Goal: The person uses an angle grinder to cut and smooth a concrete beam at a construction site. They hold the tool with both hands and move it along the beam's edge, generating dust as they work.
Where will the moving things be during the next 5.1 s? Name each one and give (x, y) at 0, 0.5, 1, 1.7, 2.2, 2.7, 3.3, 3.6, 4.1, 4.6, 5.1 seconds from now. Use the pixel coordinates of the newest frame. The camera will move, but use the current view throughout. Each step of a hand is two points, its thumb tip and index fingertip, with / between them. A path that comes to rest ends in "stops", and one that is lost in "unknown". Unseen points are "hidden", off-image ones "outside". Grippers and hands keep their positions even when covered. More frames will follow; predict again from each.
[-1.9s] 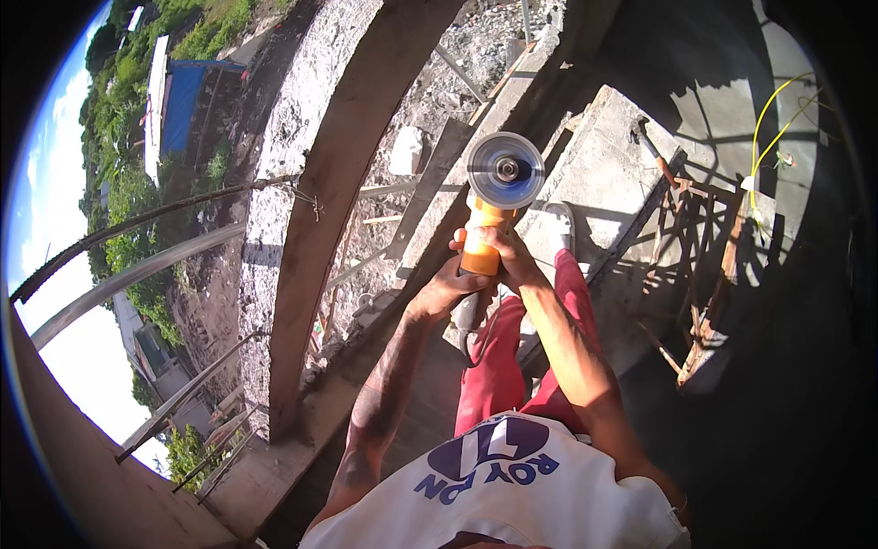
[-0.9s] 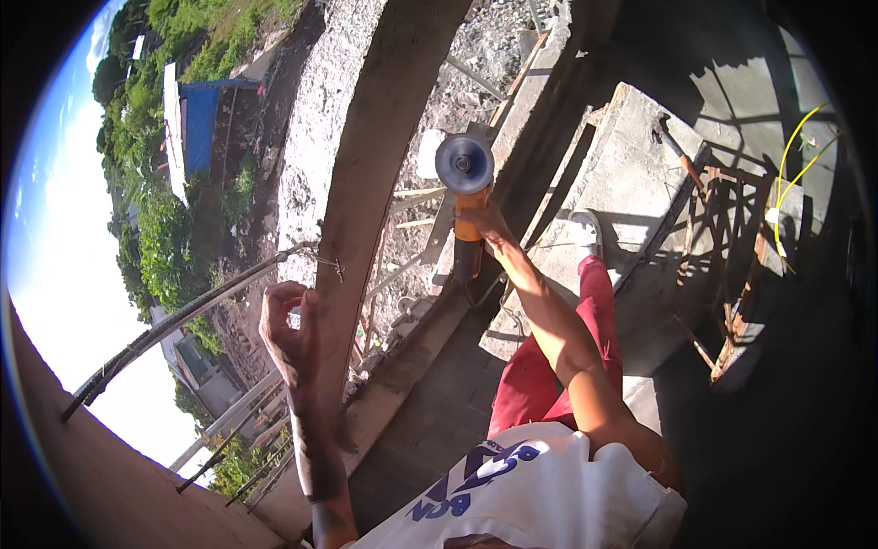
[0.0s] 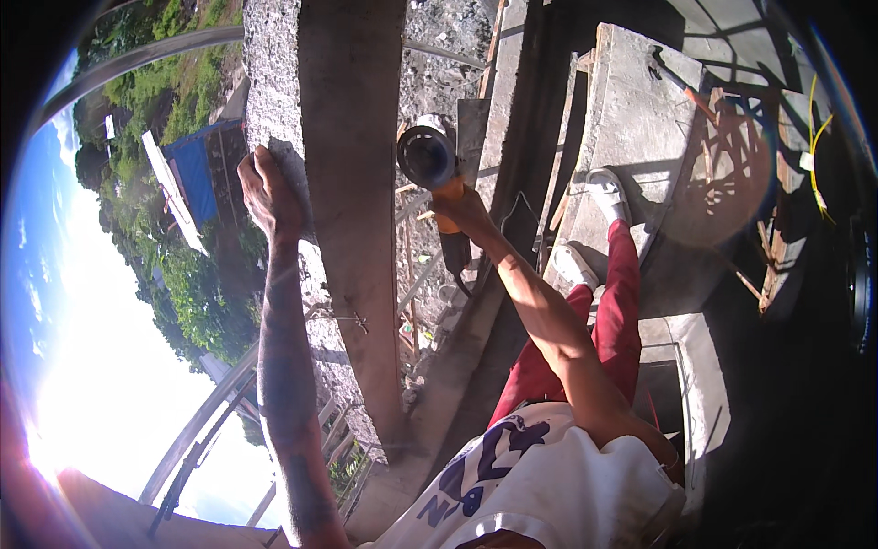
orange and black angle grinder: (442, 194) (437, 196) (434, 195) (436, 189) (434, 188) (435, 177) (435, 167) (439, 162) (438, 157) (439, 147) (440, 138)
left hand: (258, 148)/(256, 153) (257, 147)/(253, 151) (257, 148)/(254, 150) (258, 147)/(253, 150) (258, 148)/(253, 150) (259, 147)/(254, 152) (260, 153)/(258, 156) (260, 156)/(260, 161) (260, 161)/(261, 164) stops
right hand: (431, 206)/(436, 196) (424, 205)/(428, 194) (420, 205)/(427, 194) (419, 198)/(426, 187) (417, 196)/(424, 186) (418, 185)/(424, 176) (419, 177)/(425, 167) (421, 172)/(430, 162) (422, 166)/(428, 157) unknown

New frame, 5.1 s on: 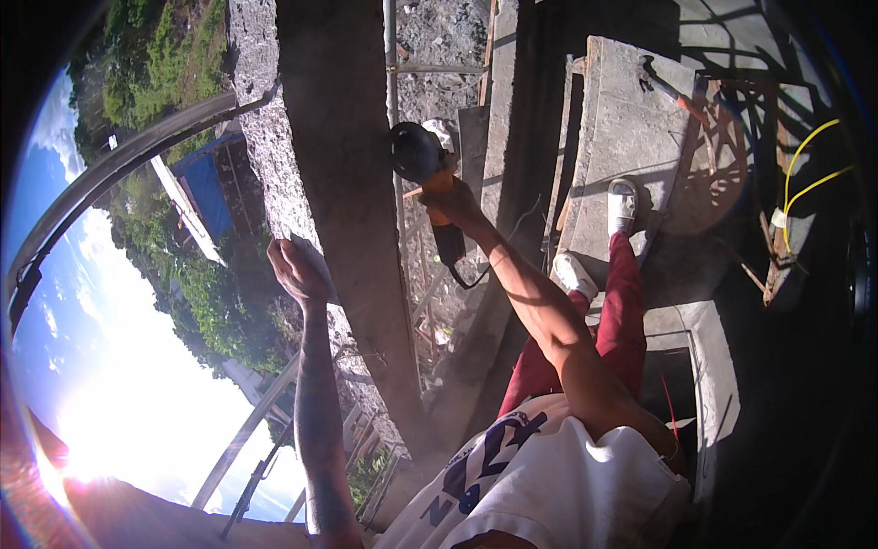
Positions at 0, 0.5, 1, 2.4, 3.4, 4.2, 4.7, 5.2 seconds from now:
orange and black angle grinder: (436, 188) (436, 177) (435, 174) (435, 225) (429, 231) (434, 206) stops
right hand: (421, 198)/(428, 187) (419, 186)/(427, 175) (419, 185)/(430, 171) (419, 234)/(427, 224) (414, 240)/(419, 227) (419, 217)/(426, 206) stops

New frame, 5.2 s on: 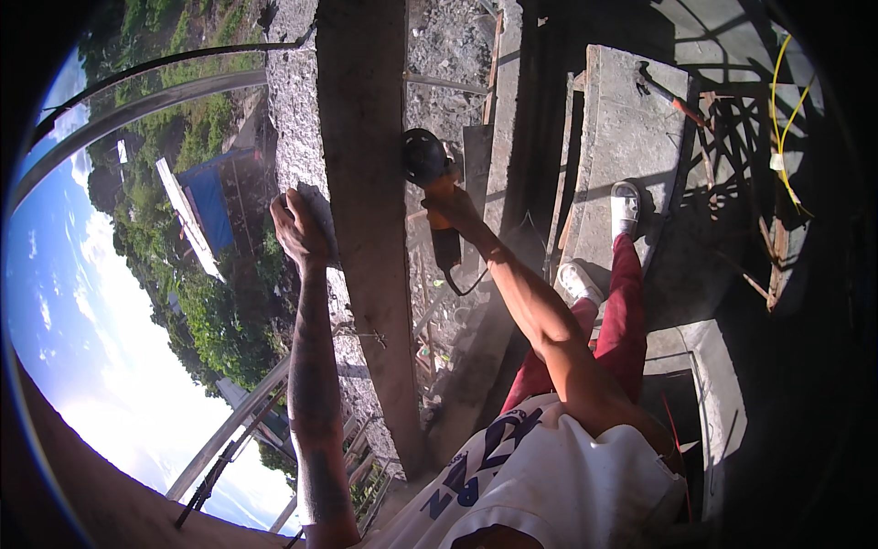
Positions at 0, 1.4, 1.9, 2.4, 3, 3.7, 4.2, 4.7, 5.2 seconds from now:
orange and black angle grinder: (438, 194) (436, 202) (441, 185) (438, 181) (435, 181) (442, 172) (443, 161) stops
right hand: (422, 202)/(428, 194) (421, 213)/(427, 201) (425, 195)/(434, 187) (422, 189)/(432, 181) (419, 190)/(426, 183) (425, 183)/(434, 178) (430, 172)/(435, 166) (426, 174)/(430, 168) (422, 173)/(429, 166)

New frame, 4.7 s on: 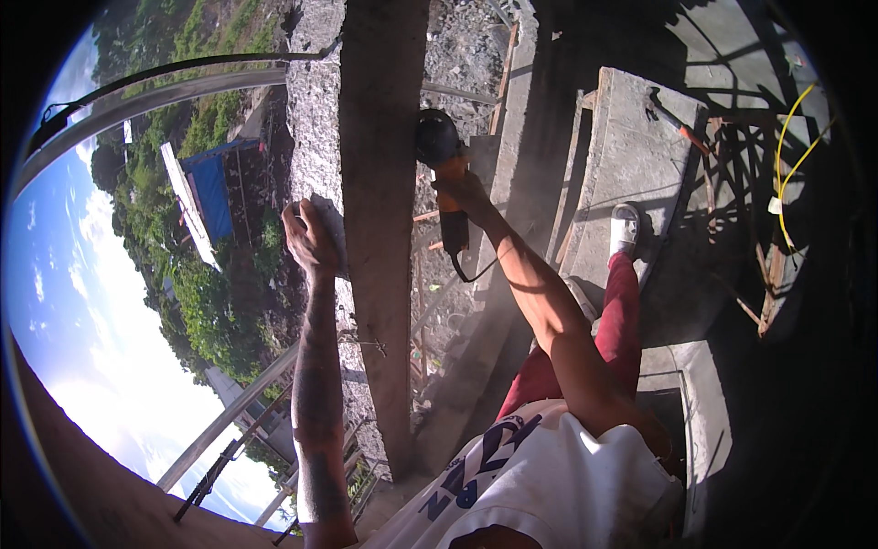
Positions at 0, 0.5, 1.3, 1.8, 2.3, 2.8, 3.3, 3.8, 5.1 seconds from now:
orange and black angle grinder: (449, 176) (447, 177) (453, 171) (454, 165) (454, 161) (451, 162) (452, 163) (456, 157) (450, 151)
right hand: (434, 187)/(438, 181) (431, 186)/(437, 179) (437, 182)/(447, 174) (440, 177)/(444, 167) (436, 170)/(444, 164) (432, 170)/(441, 166) (436, 171)/(442, 165) (443, 164)/(447, 159) (436, 160)/(441, 153)

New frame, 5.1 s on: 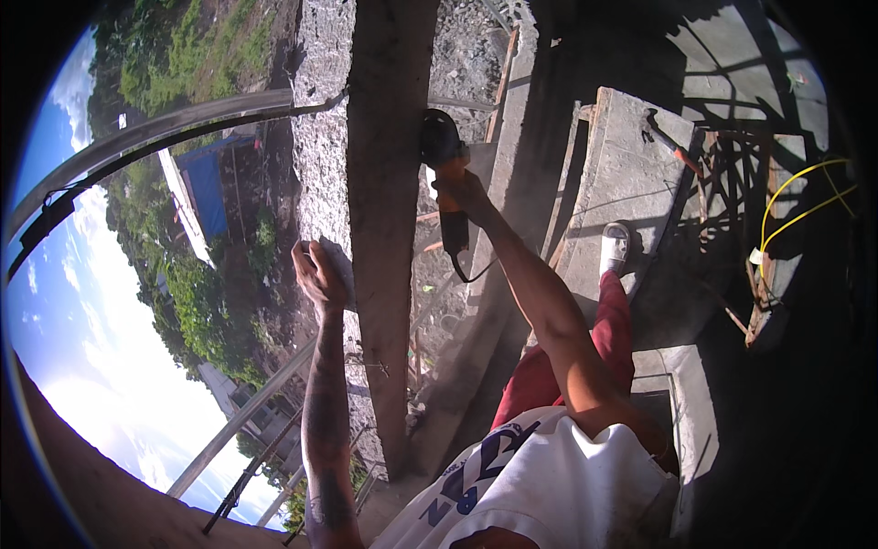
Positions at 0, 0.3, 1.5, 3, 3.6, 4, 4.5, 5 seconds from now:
orange and black angle grinder: (449, 177) (462, 175) (576, 232) (460, 168) (460, 164) (461, 152) (463, 144) (464, 132)
left hand: (312, 243)/(306, 240) (312, 241)/(307, 239) (348, 127)/(292, 122) unknown
right hand: (435, 186)/(440, 178) (453, 181)/(454, 178) (569, 232)/(565, 226) (446, 171)/(449, 171) (447, 168)/(450, 166) (448, 154)/(453, 155) (447, 148)/(455, 144) (447, 134)/(455, 134)

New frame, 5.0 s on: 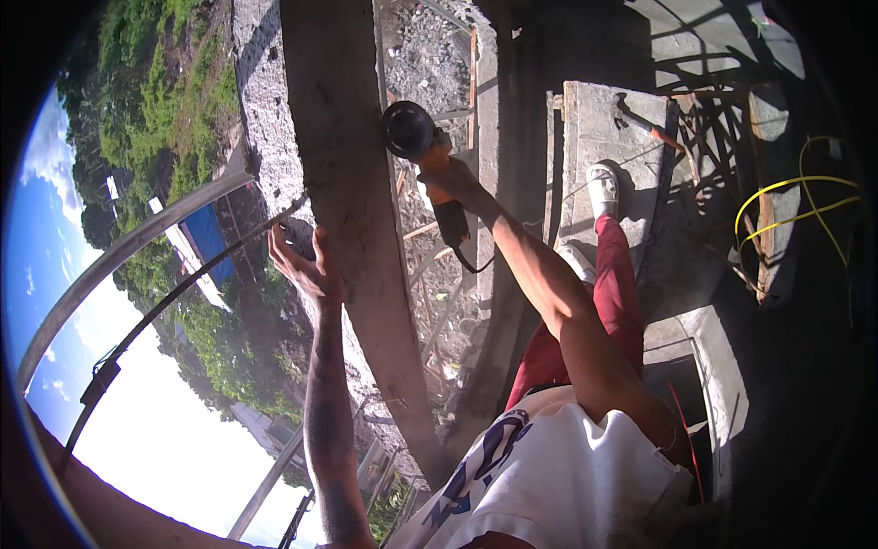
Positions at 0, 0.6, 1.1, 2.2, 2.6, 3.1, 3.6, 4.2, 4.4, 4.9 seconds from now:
orange and black angle grinder: (434, 170) (434, 159) (431, 149) (435, 138) (435, 133) (435, 125) (434, 115) (435, 110) (438, 107) (515, 159)
right hand: (417, 178)/(427, 173) (420, 169)/(427, 164) (417, 157)/(425, 152) (417, 145)/(425, 143) (416, 142)/(426, 140) (423, 133)/(424, 130) (419, 123)/(423, 118) (422, 118)/(425, 114) (424, 114)/(429, 111) (505, 168)/(503, 172)

